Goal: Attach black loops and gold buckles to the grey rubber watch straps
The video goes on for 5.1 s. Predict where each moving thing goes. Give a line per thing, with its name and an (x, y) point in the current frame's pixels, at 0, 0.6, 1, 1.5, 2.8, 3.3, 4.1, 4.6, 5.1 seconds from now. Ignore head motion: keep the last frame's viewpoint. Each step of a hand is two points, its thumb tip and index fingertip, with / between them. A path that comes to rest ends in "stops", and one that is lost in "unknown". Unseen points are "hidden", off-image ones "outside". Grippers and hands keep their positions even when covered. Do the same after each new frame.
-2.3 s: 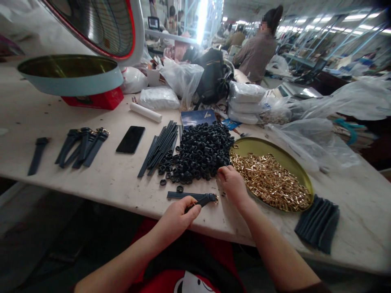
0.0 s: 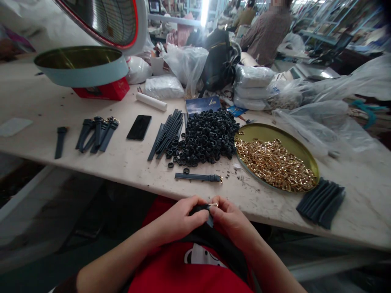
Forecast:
grey watch strap with gold buckle: (206, 213) (205, 219) (202, 216) (201, 212) (206, 225) (205, 212) (207, 209) (210, 206) (201, 186)
left hand: (208, 215)/(210, 210) (205, 216)/(205, 217) (204, 218)/(208, 212) (201, 218)/(203, 216) (207, 230)/(202, 241) (204, 218)/(199, 228) (207, 214)/(204, 221) (212, 208)/(206, 207) (150, 140)/(150, 141)
right hand: (211, 207)/(215, 209) (204, 224)/(209, 215) (208, 211)/(209, 208) (207, 212)/(206, 210) (211, 223)/(204, 212) (212, 211)/(206, 202) (213, 212)/(212, 214) (218, 202)/(216, 205) (211, 187)/(218, 173)

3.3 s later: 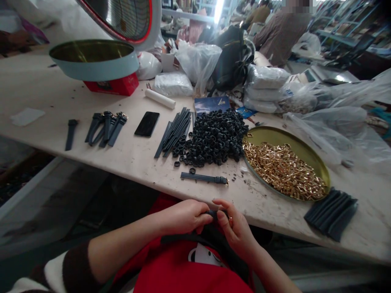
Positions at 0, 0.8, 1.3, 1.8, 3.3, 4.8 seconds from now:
grey watch strap with gold buckle: (213, 214) (213, 211) (217, 206) (209, 188) (204, 190) (204, 190)
grey rubber watch strap: (162, 140) (162, 140) (162, 140) (162, 140) (193, 190) (193, 170)
black rubber loop: hidden hidden hidden hidden (226, 157) (222, 182)
left hand: (211, 220)/(205, 230) (213, 216)/(210, 223) (218, 210)/(212, 208) (158, 137)/(157, 138) (202, 186)/(204, 182) (197, 172)/(200, 169)
right hand: (219, 214)/(213, 204) (220, 215)/(218, 216) (225, 204)/(222, 208) (217, 189)/(224, 175) (225, 158)/(227, 158) (225, 181)/(226, 176)

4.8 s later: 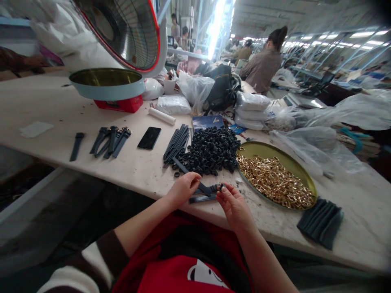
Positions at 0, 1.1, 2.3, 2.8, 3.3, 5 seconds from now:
grey rubber watch strap: (193, 178) (213, 196) (169, 182) (182, 190) (196, 204) (162, 263)
black rubber loop: (192, 180) (192, 180) (190, 181) (196, 184) (222, 191) hidden
left hand: (197, 180)/(200, 178) (211, 201)/(211, 206) (166, 186)/(167, 193) (179, 196)/(181, 203) (196, 211)/(195, 219) (157, 287)/(166, 273)
right hand: (222, 187)/(224, 183) (225, 195)/(224, 191) (193, 182)/(192, 182) (190, 185)/(194, 183) (223, 192)/(226, 195) unknown

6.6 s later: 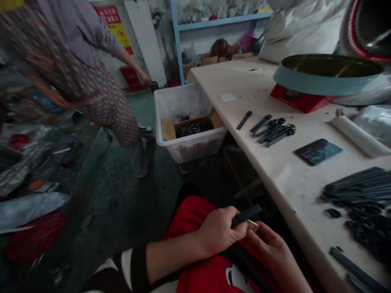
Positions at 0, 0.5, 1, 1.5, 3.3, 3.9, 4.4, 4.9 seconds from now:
grey rubber watch strap: (243, 216) (253, 226) (252, 224) (248, 225) (154, 166) (137, 200) (137, 196) (138, 192)
gold buckle: (253, 225) (255, 220) (249, 221) (241, 221) hidden hidden hidden hidden
left hand: (243, 224)/(241, 224) (243, 226)/(244, 234) (247, 229)/(250, 231) (245, 225)/(240, 231) (152, 165)/(158, 169) (138, 196)/(143, 196) (149, 193)/(148, 194) (137, 189)/(143, 193)
right hand: (245, 233)/(244, 231) (261, 225)/(258, 215) (252, 224)/(250, 222) (250, 223)/(249, 230) (170, 171)/(171, 172) (160, 188)/(162, 187) (158, 185)/(158, 185) (144, 188)/(146, 191)

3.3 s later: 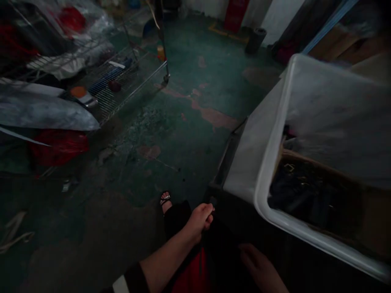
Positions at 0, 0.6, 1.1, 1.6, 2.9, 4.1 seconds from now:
grey rubber watch strap: (212, 203) (155, 195) (158, 193) (162, 190) hidden hidden
left hand: (212, 205)/(212, 213) (159, 190)/(163, 194) (169, 180)/(168, 180) (163, 188)/(166, 197) unknown
right hand: (230, 235)/(227, 232) (182, 181)/(184, 180) (181, 172)/(180, 171) (170, 184)/(169, 187) unknown

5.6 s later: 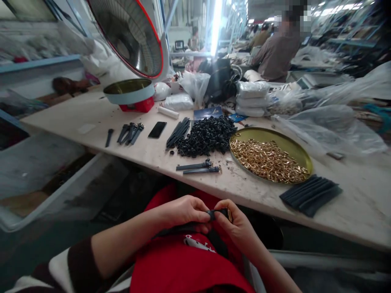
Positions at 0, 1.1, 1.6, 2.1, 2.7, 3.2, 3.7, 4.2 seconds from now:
grey watch strap with gold buckle: (202, 170) (202, 170) (204, 166) (130, 126) (130, 133) stops
grey watch strap with gold buckle: (194, 166) (194, 166) (203, 162) (134, 126) (133, 133) stops
grey rubber watch strap: (213, 215) (196, 182) (199, 162) (127, 127) (127, 133) stops
plain grey rubber strap: hidden hidden hidden hidden (172, 125) (172, 127) (187, 152) (183, 180)
black rubber loop: hidden hidden hidden hidden (198, 158) (211, 172) (212, 184) (200, 182)
gold buckle: (229, 215) (202, 180) hidden hidden hidden hidden hidden hidden
left hand: (213, 221)/(212, 223) (192, 184)/(191, 187) (190, 161)/(192, 162) (135, 131)/(132, 128) (176, 135)/(174, 135) (176, 133)/(174, 132) (171, 160)/(179, 155) (194, 183)/(199, 189)
right hand: (215, 214)/(215, 215) (200, 183)/(198, 180) (213, 172)/(215, 170) (223, 166)/(226, 168) (197, 154)/(198, 159) (210, 169)/(209, 170) (215, 180)/(214, 177) (202, 179)/(199, 179)

